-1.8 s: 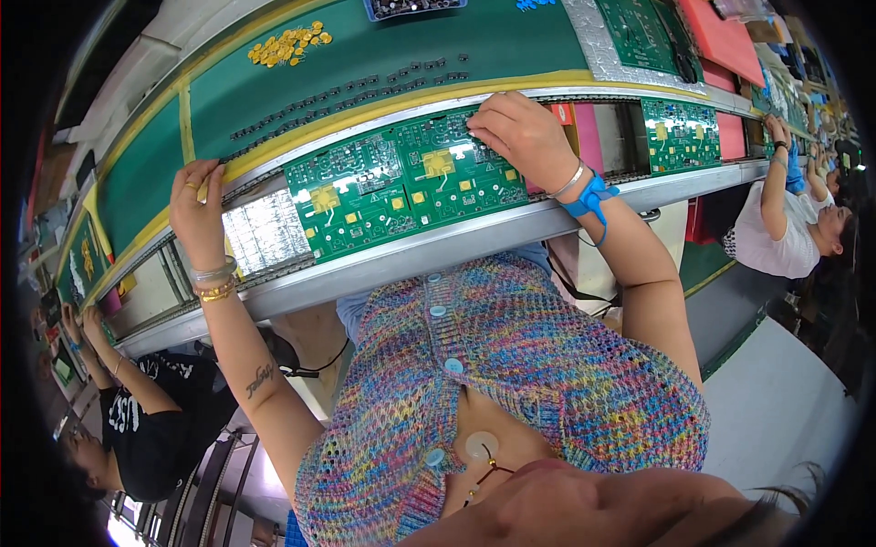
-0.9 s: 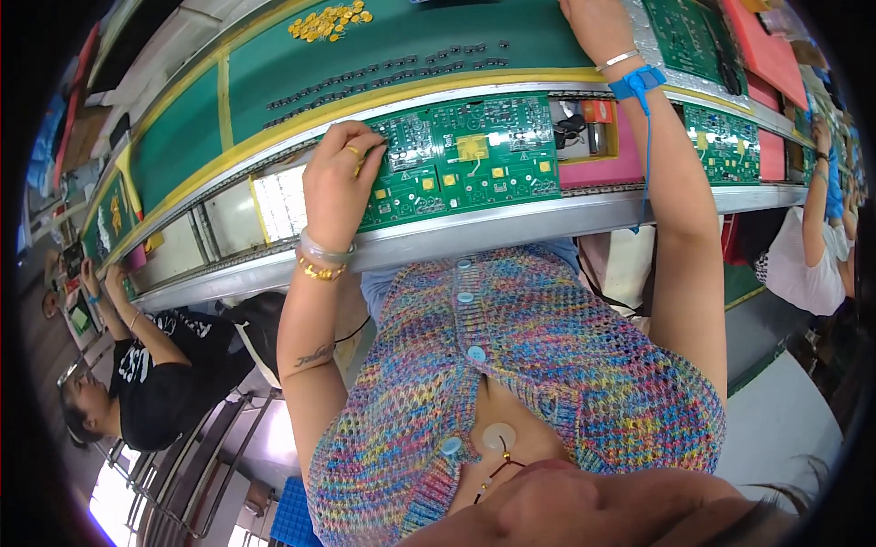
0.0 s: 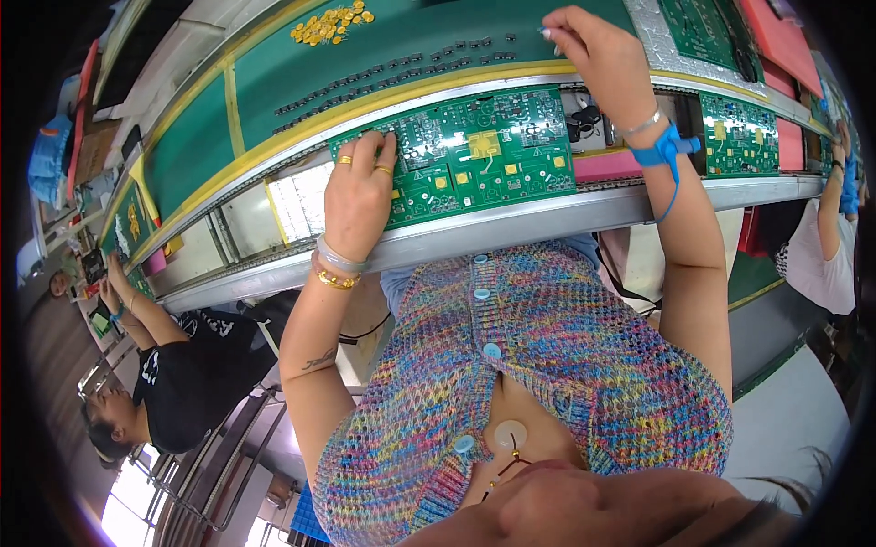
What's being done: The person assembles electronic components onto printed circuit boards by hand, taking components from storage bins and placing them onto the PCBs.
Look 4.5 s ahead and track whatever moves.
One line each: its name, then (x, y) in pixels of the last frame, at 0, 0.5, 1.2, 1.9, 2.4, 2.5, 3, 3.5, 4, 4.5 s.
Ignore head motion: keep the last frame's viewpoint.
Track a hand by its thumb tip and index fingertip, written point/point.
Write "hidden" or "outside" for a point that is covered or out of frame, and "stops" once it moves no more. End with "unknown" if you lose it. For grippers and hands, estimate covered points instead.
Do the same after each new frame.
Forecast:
small blue capacitor: (542, 31) (544, 94) (522, 101) (516, 92) (506, 89) (506, 91) hidden hidden hidden hidden
yellow disc component: hidden hidden hidden (435, 195) (463, 208) (463, 206) (464, 203) (466, 200) (495, 195) (495, 195)
left hand: (384, 169)/(391, 136) (373, 114)/(372, 99) (347, 33)/(341, 27) (428, 197)/(423, 191) (461, 218)/(451, 215) (460, 216)/(450, 214) (458, 212)/(449, 214) (463, 207)/(454, 212) (337, 37)/(332, 30) (341, 29)/(332, 25)
right hand: (557, 37)/(557, 30) (546, 103)/(551, 96) (529, 103)/(537, 103) (531, 100)/(527, 91) (532, 101)/(516, 89) (528, 100)/(515, 87) (539, 89)/(531, 79) (527, 95)/(526, 82) (529, 120)/(536, 116) (520, 104)/(531, 104)

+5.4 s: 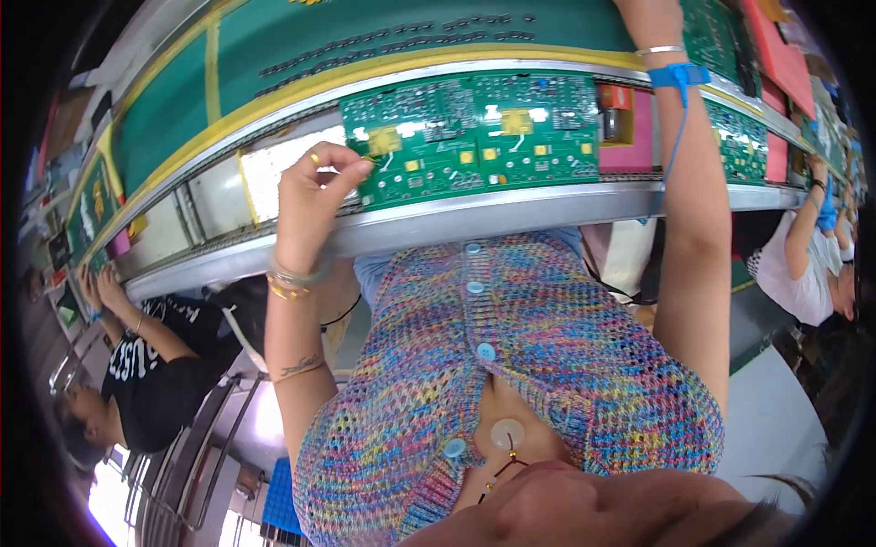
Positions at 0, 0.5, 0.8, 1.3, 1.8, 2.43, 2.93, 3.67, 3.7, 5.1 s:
yellow disc component: (368, 161) (363, 200) (363, 201) (370, 199) (372, 194) (388, 194) (381, 199) (381, 199) (381, 199) hidden
small blue capacitor: hidden hidden (569, 31) (463, 104) (421, 93) (422, 84) (437, 91) stops
left hand: (364, 170)/(362, 165) (365, 210)/(355, 211) (367, 210)/(357, 215) (375, 204)/(360, 205) (379, 201)/(366, 190) (394, 201)/(380, 187) outside outside outside (457, 172)/(456, 159)
right hand: outside outside (583, 29)/(589, 24) (471, 109)/(479, 107) (445, 89)/(455, 93) (454, 76)/(463, 72) outside (612, 132)/(604, 117) (610, 139)/(605, 124) outside

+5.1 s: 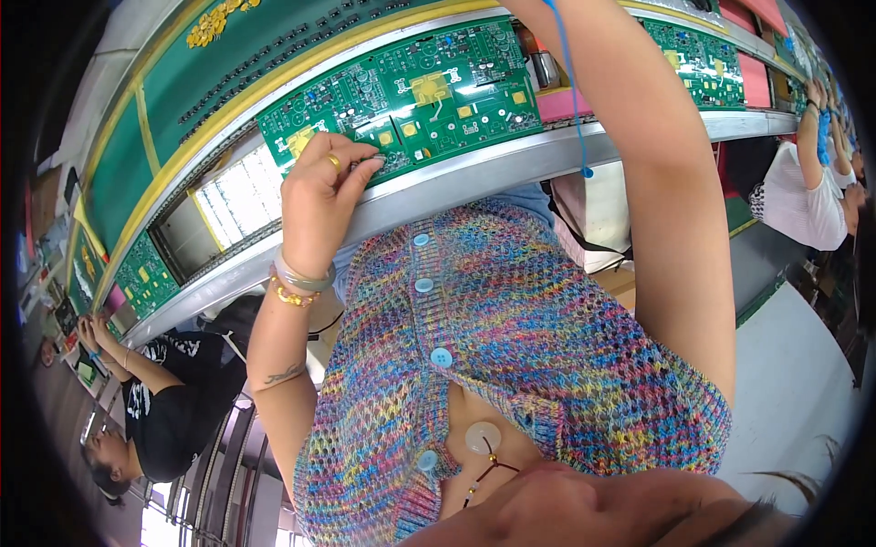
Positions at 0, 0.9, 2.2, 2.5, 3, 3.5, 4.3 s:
green circuit board panel: (390, 109) (390, 109) (390, 109) (390, 109) (390, 109) (390, 109) (496, 77)
black cylindrical capacitor: (379, 157) (383, 164) (360, 180) (358, 182) (361, 170) (368, 166) hidden
left hand: (375, 168)/(372, 155) (379, 176)/(375, 160) (351, 196)/(350, 179) (351, 193)/(352, 177) (355, 184)/(350, 161) (350, 185)/(367, 160) (386, 146)/(362, 104)
right hand: outside outside (522, 121)/(525, 109) (519, 125)/(520, 110) (473, 198)/(471, 178) (463, 202)/(458, 184) (355, 219)/(341, 202)

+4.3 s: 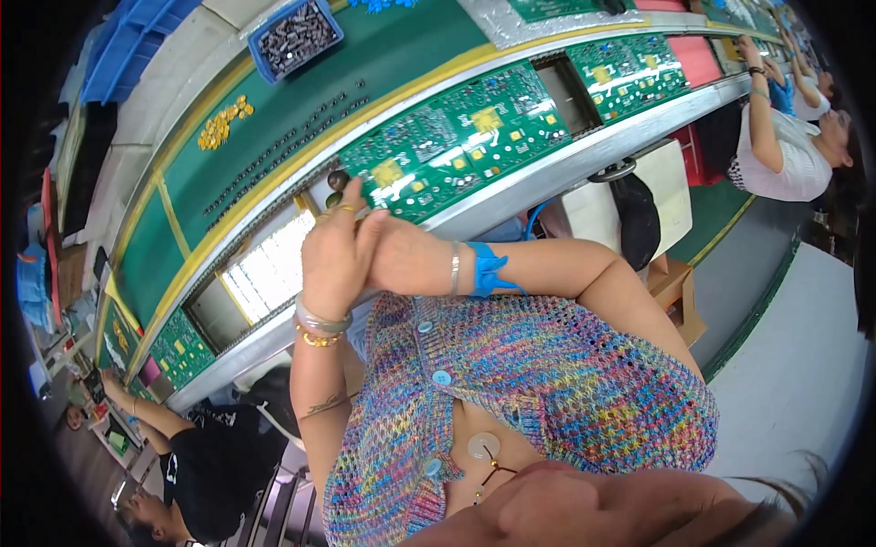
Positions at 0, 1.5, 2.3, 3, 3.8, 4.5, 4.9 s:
green circuit board panel: (452, 146) (569, 90) stops
green circuit board panel: (179, 350) (290, 251) (354, 207) stops
small black component: hidden (383, 91) (379, 149) (379, 152) hidden hidden hidden
small black component: hidden hidden (215, 230) (270, 257) (307, 213) (309, 207) hidden
small blue capacitor: hidden hidden hidden hidden hidden (368, 101) (370, 136)
left hand: (379, 218)/(355, 186) (294, 309)/(261, 291) (214, 236)/(209, 231) (267, 269)/(262, 259) (309, 223)/(304, 216) (311, 221)/(307, 211) (244, 130)/(238, 129)
right hand: (365, 283)/(351, 270) (395, 93)/(390, 83) (391, 154)/(385, 147) (400, 161)/(387, 155) (396, 14)/(403, 12) (394, 96)/(395, 87) (403, 132)/(403, 123)

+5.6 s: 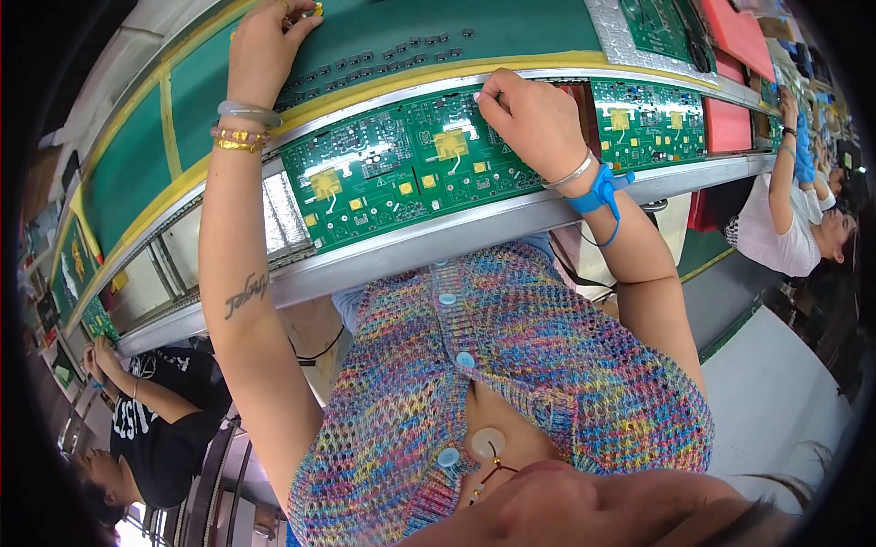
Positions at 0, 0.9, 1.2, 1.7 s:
yellow disc component: (315, 12) (368, 159) (396, 223) (422, 212)
left hand: (305, 21)/(298, 12) (360, 173)/(360, 161) (388, 236)/(387, 224) (418, 224)/(411, 224)
right hand: (477, 98)/(489, 98) outside outside (511, 85)/(515, 77)

